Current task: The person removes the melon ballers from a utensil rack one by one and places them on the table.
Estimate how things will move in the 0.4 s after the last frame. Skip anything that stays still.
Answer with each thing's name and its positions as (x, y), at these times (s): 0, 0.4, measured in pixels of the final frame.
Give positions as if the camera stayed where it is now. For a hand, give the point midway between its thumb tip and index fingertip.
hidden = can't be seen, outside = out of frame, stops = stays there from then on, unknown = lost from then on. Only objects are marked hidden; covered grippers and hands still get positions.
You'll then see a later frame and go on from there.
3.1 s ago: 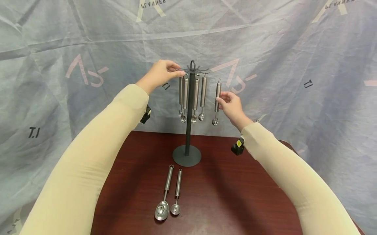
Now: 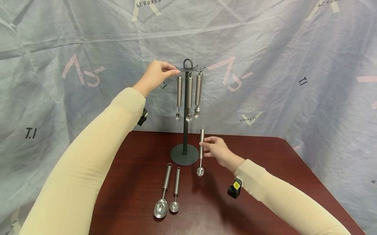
steel melon baller with round scoop: (201, 151) (200, 159)
right hand: (203, 142) (201, 150)

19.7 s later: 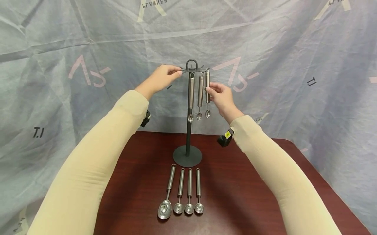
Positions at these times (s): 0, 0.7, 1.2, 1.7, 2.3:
steel melon baller with oval scoop: (207, 93) (211, 99) (214, 116) (215, 136) (215, 158)
right hand: (208, 86) (212, 92) (215, 109) (217, 129) (217, 150)

